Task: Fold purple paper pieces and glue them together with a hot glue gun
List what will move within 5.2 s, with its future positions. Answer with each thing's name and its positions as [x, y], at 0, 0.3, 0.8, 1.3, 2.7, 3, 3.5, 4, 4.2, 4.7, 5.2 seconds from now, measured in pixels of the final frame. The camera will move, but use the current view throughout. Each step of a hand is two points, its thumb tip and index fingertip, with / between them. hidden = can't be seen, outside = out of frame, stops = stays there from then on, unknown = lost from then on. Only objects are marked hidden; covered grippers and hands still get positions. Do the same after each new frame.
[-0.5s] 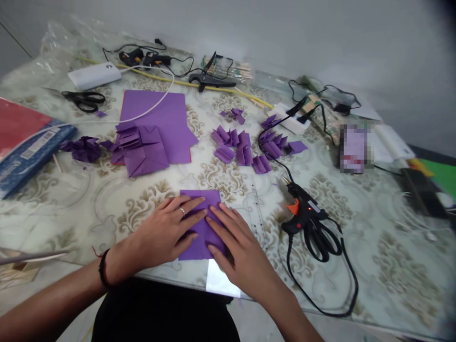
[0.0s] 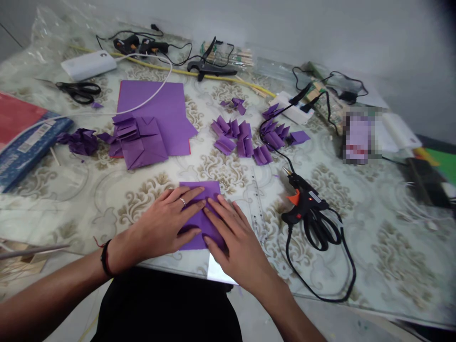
left hand: [197, 226]/[205, 203] [198, 231]/[204, 205] [202, 234]/[203, 206] [203, 233]/[205, 204] [202, 237]/[204, 205] stops
right hand: [208, 234]/[201, 210] [213, 242]/[203, 224] [212, 243]/[201, 223] [213, 242]/[203, 225] [213, 242]/[204, 226] [213, 242]/[203, 225] [221, 231]/[210, 219] [225, 223]/[215, 209] [225, 220]/[214, 206] [222, 219]/[213, 203] [218, 221]/[207, 205]

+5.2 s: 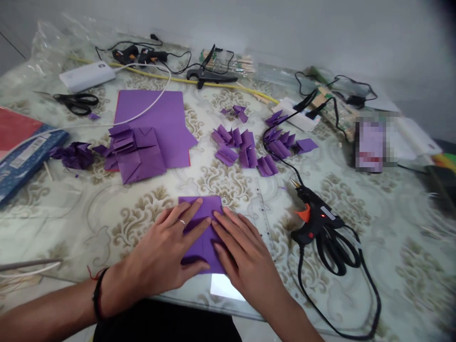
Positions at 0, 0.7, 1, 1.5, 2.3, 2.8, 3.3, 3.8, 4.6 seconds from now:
left hand: [203, 258]/[210, 220] [209, 252]/[211, 219] [211, 250]/[209, 220] [210, 262]/[209, 219] stops
right hand: [220, 241]/[208, 222] [220, 243]/[211, 224] [221, 244]/[212, 225] [218, 241]/[213, 225] [228, 260]/[221, 240] [226, 244]/[220, 222] [225, 221]/[218, 198] [236, 257]/[221, 231] [246, 300]/[224, 275]

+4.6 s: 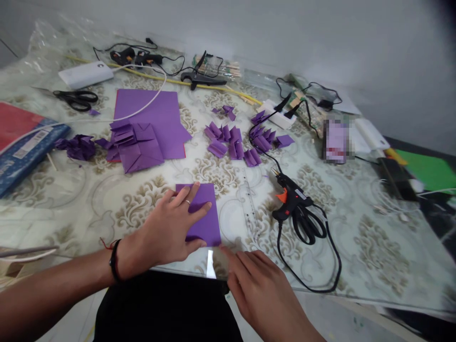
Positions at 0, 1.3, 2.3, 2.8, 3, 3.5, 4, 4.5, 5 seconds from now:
right hand: [236, 265]/[217, 248] [218, 205]/[212, 189] [234, 251]/[218, 229] [239, 270]/[218, 248] [238, 267]/[216, 244] [229, 237]/[215, 216] [221, 208]/[213, 191] [227, 220]/[214, 202] [239, 262]/[219, 241]

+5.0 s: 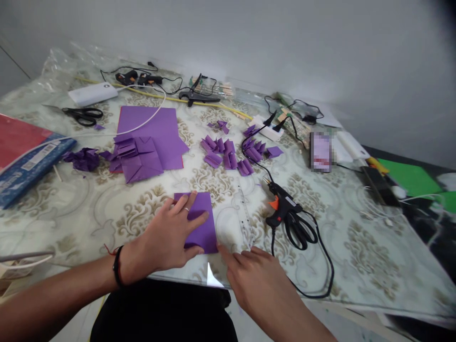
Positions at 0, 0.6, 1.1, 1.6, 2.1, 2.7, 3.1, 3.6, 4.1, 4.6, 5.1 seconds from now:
left hand: [200, 249]/[207, 214] [196, 244]/[205, 213] [185, 239]/[196, 219] [183, 241]/[195, 219] [183, 241]/[195, 221] [186, 240]/[195, 220] [199, 250]/[200, 216] stops
right hand: [236, 269]/[217, 249] [230, 251]/[215, 237] [204, 245]/[195, 236] [203, 230]/[197, 218] [203, 216]/[198, 201] [215, 243]/[204, 235] [214, 233]/[204, 228] [209, 208]/[201, 205] [201, 210]/[202, 202] [214, 227]/[209, 232] [218, 251]/[210, 254]

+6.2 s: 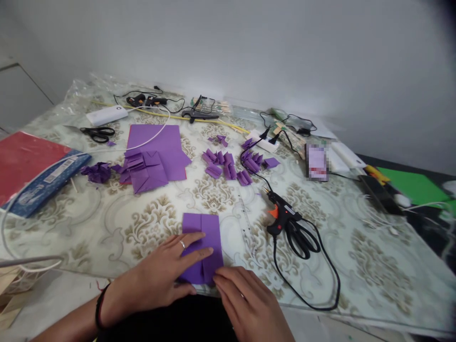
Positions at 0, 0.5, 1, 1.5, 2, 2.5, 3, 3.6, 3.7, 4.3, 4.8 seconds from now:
purple paper sheet: [202, 248] [201, 237] [207, 247] [206, 229] [197, 215] [198, 205] [199, 247] [194, 266] [193, 268] [180, 277] [176, 276]
left hand: [186, 285]/[210, 252] [193, 261]/[202, 260] [210, 226]/[205, 236] [201, 205]/[201, 213] [188, 195]/[188, 203] [181, 221]/[181, 228] [184, 298]/[207, 260] [185, 268]/[191, 273] [186, 276]/[183, 272] [187, 277]/[175, 268] [185, 271]/[171, 265]
right hand: [225, 285]/[209, 279] [215, 264]/[206, 261] [233, 229]/[230, 233] [206, 214]/[210, 219] [218, 223]/[221, 227] [237, 230]/[228, 217] [219, 254]/[213, 261] [204, 267]/[204, 274] [203, 268]/[208, 279] outside/[188, 300] [193, 300]/[175, 284]

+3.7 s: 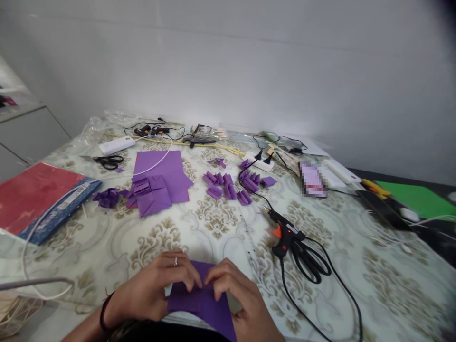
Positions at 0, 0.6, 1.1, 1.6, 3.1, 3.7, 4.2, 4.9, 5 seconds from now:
purple paper sheet: [200, 294] [188, 304] [184, 303] [194, 301] [201, 265] [202, 251] [203, 252] stops
left hand: [193, 304]/[190, 299] [194, 304]/[182, 294] [193, 297]/[178, 291] [190, 301]/[183, 291] [171, 289]/[185, 283] [175, 240]/[181, 231] [205, 286]/[215, 258] [197, 304]/[216, 263] [196, 304]/[215, 264]
right hand: [210, 295]/[215, 308] outside/[196, 330] [202, 332]/[183, 311] [211, 309]/[199, 323] [231, 295]/[220, 289] [227, 248]/[228, 256] [226, 245]/[227, 251] [226, 244]/[221, 246] [226, 245]/[222, 246]

